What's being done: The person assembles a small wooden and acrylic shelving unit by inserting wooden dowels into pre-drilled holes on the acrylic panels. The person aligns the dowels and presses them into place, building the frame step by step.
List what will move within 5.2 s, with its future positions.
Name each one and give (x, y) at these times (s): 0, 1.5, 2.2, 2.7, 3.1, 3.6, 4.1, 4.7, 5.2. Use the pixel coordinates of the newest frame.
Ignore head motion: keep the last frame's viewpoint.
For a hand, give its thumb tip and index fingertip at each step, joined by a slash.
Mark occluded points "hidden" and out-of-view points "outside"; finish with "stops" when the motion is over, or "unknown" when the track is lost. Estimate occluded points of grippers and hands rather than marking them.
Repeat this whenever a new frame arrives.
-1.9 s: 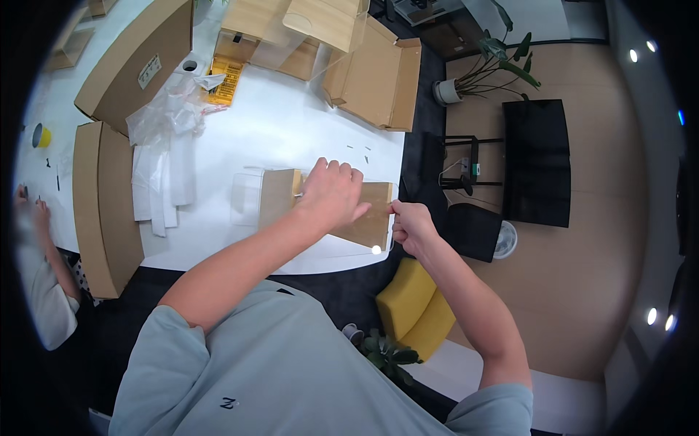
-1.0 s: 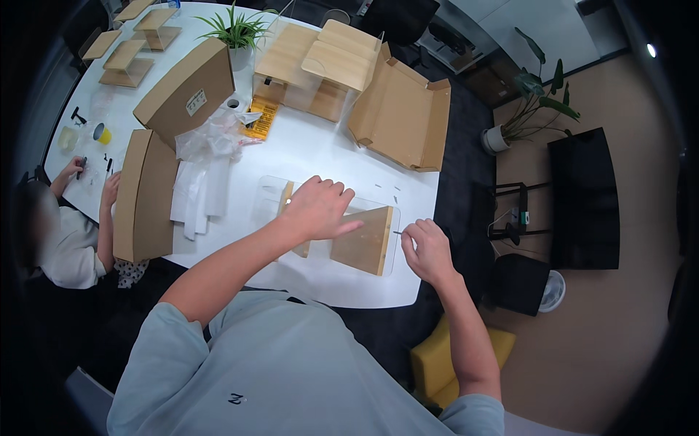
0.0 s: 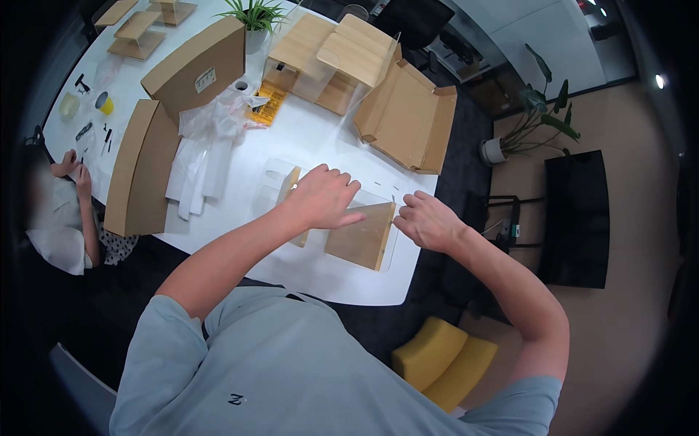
small metal hex key: (394, 222) (396, 225) (397, 219) (395, 228) (413, 218) (403, 225) (396, 226) stops
right hand: (405, 225)/(414, 227) (407, 229)/(410, 230) (406, 228)/(410, 224) (396, 225)/(394, 235) (417, 218)/(420, 227) (408, 227)/(408, 231) (403, 232)/(406, 236) (403, 228)/(409, 232) (406, 228)/(406, 226)

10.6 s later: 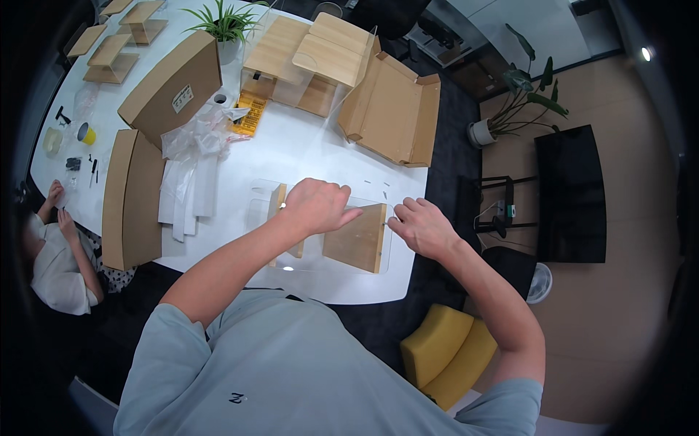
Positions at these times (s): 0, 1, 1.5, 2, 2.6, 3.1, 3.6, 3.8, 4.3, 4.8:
small metal hex key: (387, 223) (385, 224) (384, 224) (388, 247) (385, 253) (383, 252) (384, 254) (385, 255) (394, 260) (384, 253)
left hand: (357, 213)/(331, 204) (356, 213)/(330, 205) (356, 212)/(330, 203) (354, 209)/(326, 202) (350, 228)/(345, 189) (336, 272)/(349, 208) (339, 272)/(351, 211) (342, 273)/(351, 212) unknown
right hand: (401, 227)/(401, 226) (398, 226)/(402, 226) (387, 220)/(391, 229) (394, 249)/(397, 251) (391, 258)/(394, 259) (390, 256)/(394, 257) (391, 257)/(395, 258) (389, 259)/(391, 266) (399, 263)/(404, 270) (396, 258)/(396, 259)

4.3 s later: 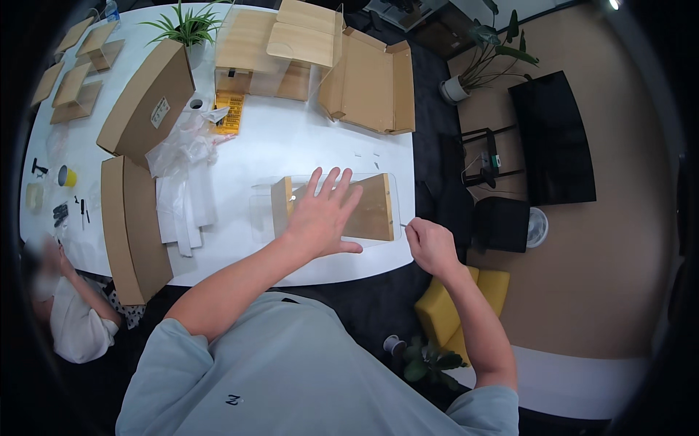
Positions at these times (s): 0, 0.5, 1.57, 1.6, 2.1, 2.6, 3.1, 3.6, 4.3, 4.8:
small metal hex key: (404, 226) (393, 221) (392, 215) (393, 213) (393, 221) stops
right hand: (409, 228)/(414, 234) (405, 224)/(405, 225) (396, 216)/(397, 223) (398, 215)/(399, 221) (405, 225)/(408, 225) (403, 223)/(402, 222) (395, 220)/(399, 225) (404, 224)/(403, 224) (403, 225)/(405, 223) (393, 219)/(396, 225)

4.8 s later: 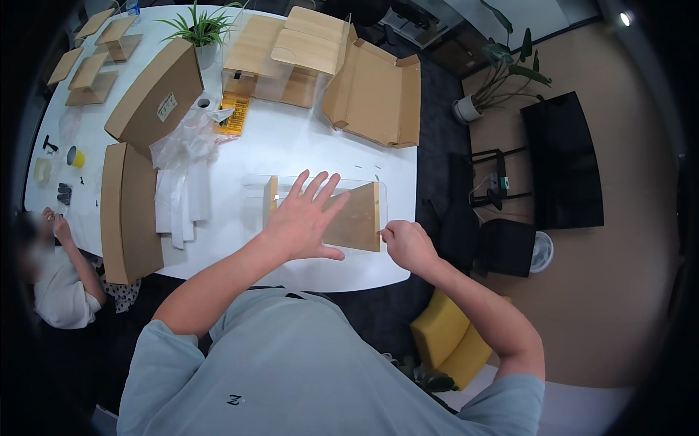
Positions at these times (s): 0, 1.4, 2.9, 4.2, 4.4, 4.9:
small metal hex key: (381, 232) (382, 232) (381, 230) (379, 233) (382, 233) (381, 200)
right hand: (383, 231)/(387, 238) (385, 230)/(390, 236) (385, 230)/(391, 237) (389, 241)/(391, 243) (393, 237)/(395, 239) (389, 205)/(392, 208)

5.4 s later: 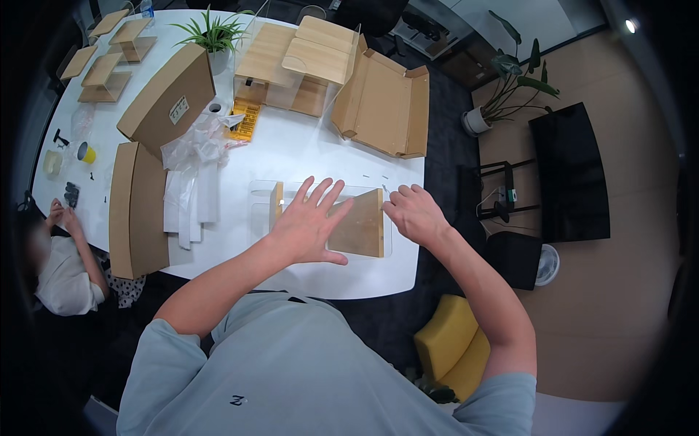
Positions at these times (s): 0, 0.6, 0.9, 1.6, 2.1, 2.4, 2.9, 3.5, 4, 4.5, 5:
small metal hex key: (383, 207) (384, 205) (384, 207) (386, 209) (386, 210) (386, 209) (384, 208) (394, 195) (387, 211) stops

